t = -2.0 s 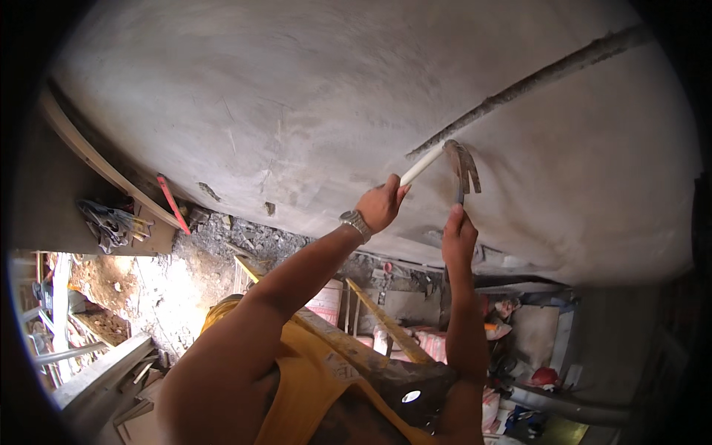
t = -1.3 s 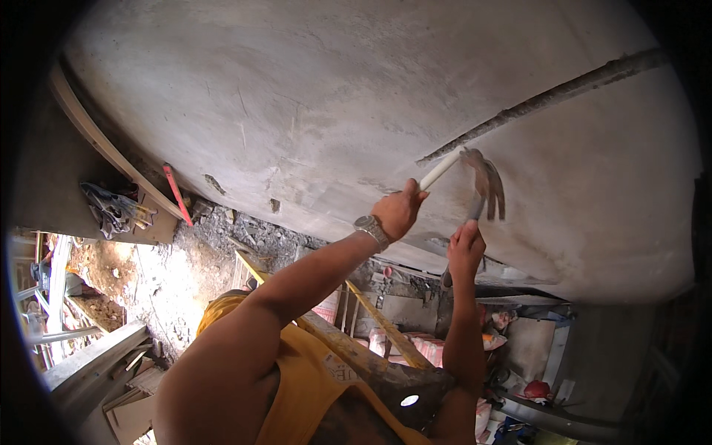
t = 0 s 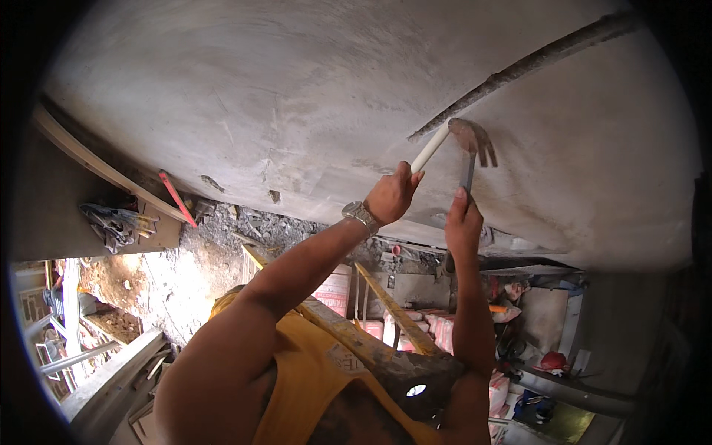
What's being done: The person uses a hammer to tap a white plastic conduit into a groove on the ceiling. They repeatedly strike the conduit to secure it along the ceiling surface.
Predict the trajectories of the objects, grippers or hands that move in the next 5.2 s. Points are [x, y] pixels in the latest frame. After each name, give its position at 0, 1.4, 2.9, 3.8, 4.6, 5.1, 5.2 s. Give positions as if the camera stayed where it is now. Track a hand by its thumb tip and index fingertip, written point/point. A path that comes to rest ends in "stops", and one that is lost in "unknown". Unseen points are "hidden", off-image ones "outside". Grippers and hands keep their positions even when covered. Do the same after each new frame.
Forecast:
claw hammer: [468, 174] [503, 201] [480, 202] [496, 207] [447, 237] [477, 176] [497, 198]
right hand: [461, 198]/[453, 209] [492, 225]/[468, 226] [471, 218]/[455, 233] [486, 226]/[463, 232] [447, 211]/[457, 214] [469, 200]/[467, 207] [473, 211]/[472, 211]

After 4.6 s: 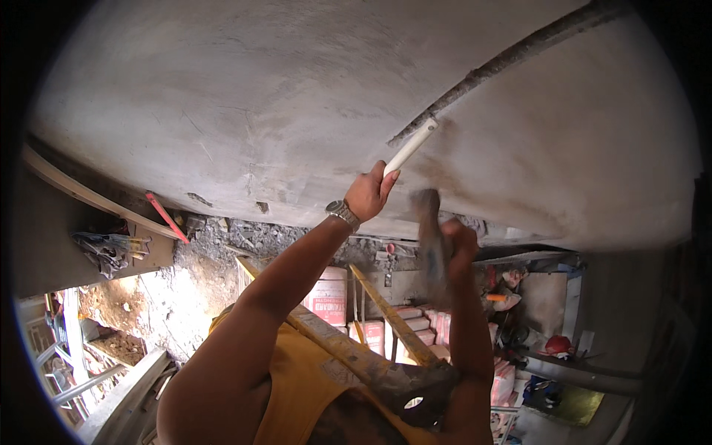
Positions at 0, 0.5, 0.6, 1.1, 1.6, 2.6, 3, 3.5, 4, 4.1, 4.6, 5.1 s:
claw hammer: [435, 243] [463, 176] [485, 199] [477, 191] [469, 165] [532, 205] [471, 169] [479, 170] [509, 191] [484, 179] [492, 190] [522, 198]
short white plastic pipe: [407, 150] [413, 146] [415, 148] [417, 144] [415, 144] [421, 149] [423, 146] [422, 145] [422, 147] [423, 145] [409, 151] [414, 147]
left hand: [396, 174]/[385, 176] [401, 171]/[385, 174] [402, 173]/[386, 175] [405, 170]/[388, 173] [405, 172]/[388, 176] [410, 180]/[393, 179] [414, 176]/[397, 177] [416, 177]/[398, 180] [415, 178]/[398, 181] [416, 177]/[398, 181] [394, 182]/[378, 179] [401, 179]/[382, 179]
right hand: [433, 217]/[444, 219] [456, 203]/[455, 209] [460, 214]/[459, 213] [454, 198]/[451, 206] [464, 190]/[455, 205] [523, 239]/[483, 230] [470, 195]/[457, 210] [478, 197]/[461, 216] [490, 206]/[464, 213] [467, 196]/[454, 211] [491, 213]/[462, 227] [518, 230]/[477, 228]

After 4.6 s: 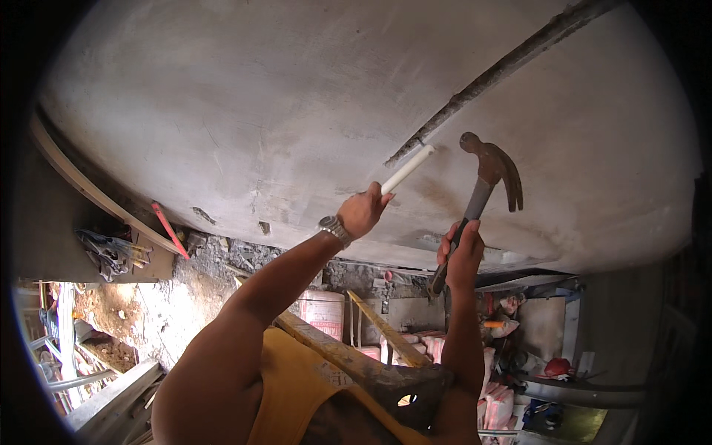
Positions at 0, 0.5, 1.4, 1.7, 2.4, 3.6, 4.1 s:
claw hammer: [479, 200] [505, 203] [455, 186] [472, 206] [448, 192] [487, 229] [434, 193]
right hand: [479, 221]/[453, 236] [502, 230]/[466, 234] [451, 204]/[443, 225] [470, 222]/[451, 236] [446, 214]/[438, 225] [451, 228]/[449, 243] [430, 216]/[435, 226]

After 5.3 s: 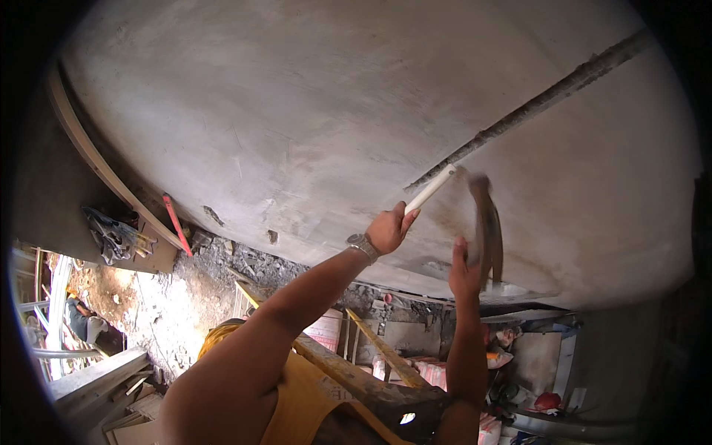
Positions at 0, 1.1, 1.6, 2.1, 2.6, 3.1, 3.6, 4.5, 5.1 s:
claw hammer: [483, 233] [490, 236] [474, 239] [475, 281] [454, 227] [464, 231] [465, 247] [549, 220] [481, 259]
short white plastic pipe: [428, 190] [433, 189] [425, 198] [417, 188] [416, 187] [419, 187] [416, 210] [383, 183] [428, 182]
left hand: [415, 212]/[403, 216] [420, 211]/[406, 217] [408, 224]/[391, 223] [403, 212]/[387, 211] [404, 212]/[389, 213] [406, 213]/[391, 215] [400, 234]/[386, 231] [360, 200]/[354, 202] [405, 198]/[399, 195]
right hand: [457, 238]/[460, 239] [459, 232]/[460, 243] [454, 248]/[452, 269] [449, 237]/[445, 250] [441, 233]/[439, 249] [443, 234]/[441, 245] [449, 244]/[442, 254] [588, 198]/[559, 192] [423, 243]/[411, 253]

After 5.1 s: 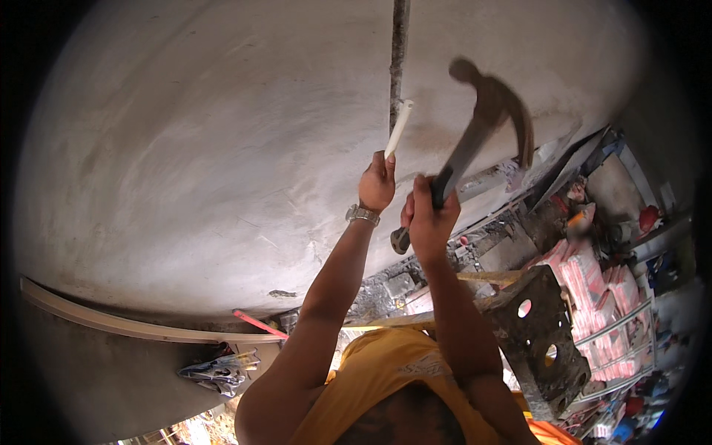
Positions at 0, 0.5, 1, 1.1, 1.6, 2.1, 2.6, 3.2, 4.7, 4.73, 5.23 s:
claw hammer: [468, 148] [451, 185] [445, 180] [458, 216] [436, 163] [432, 155] [435, 154] [488, 198] [487, 193] [486, 202] [478, 180]
right hand: [420, 175]/[420, 188] [415, 196]/[415, 208] [411, 183]/[412, 198] [415, 183]/[414, 197] [409, 177]/[410, 191] [415, 178]/[414, 192] [415, 177]/[415, 191] [428, 168]/[425, 181] [434, 190]/[435, 203] [435, 189]/[435, 202] [426, 169]/[427, 186]

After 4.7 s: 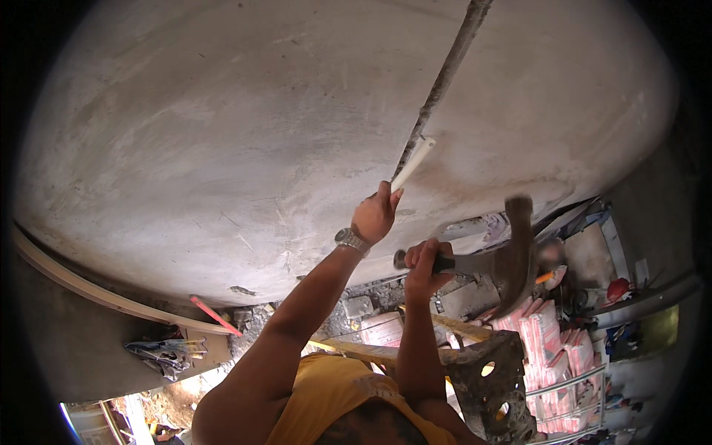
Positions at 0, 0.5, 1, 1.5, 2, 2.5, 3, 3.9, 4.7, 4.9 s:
claw hammer: [476, 263] [474, 239] [485, 269] [473, 263] [426, 192] [449, 229] [475, 282] [466, 235] [413, 220] [423, 235]
short white plastic pipe: [411, 166] [410, 167] [409, 165] [411, 164] [408, 164] [404, 172] [404, 163] [400, 162] [400, 166] [393, 170]
left hand: [400, 193]/[387, 194] [400, 194]/[388, 196] [399, 192]/[387, 194] [402, 189]/[390, 193] [403, 186]/[390, 188] [393, 200]/[381, 198] [390, 191]/[377, 190] [388, 189]/[375, 188] [391, 191]/[377, 190] [380, 197]/[367, 194]
right hand: [431, 238]/[427, 251] [427, 216]/[423, 233] [434, 219]/[431, 229] [428, 214]/[421, 227] [409, 205]/[409, 220] [414, 248]/[414, 259] [432, 226]/[428, 233] [422, 214]/[418, 226] [387, 233]/[387, 248] [396, 243]/[398, 262]

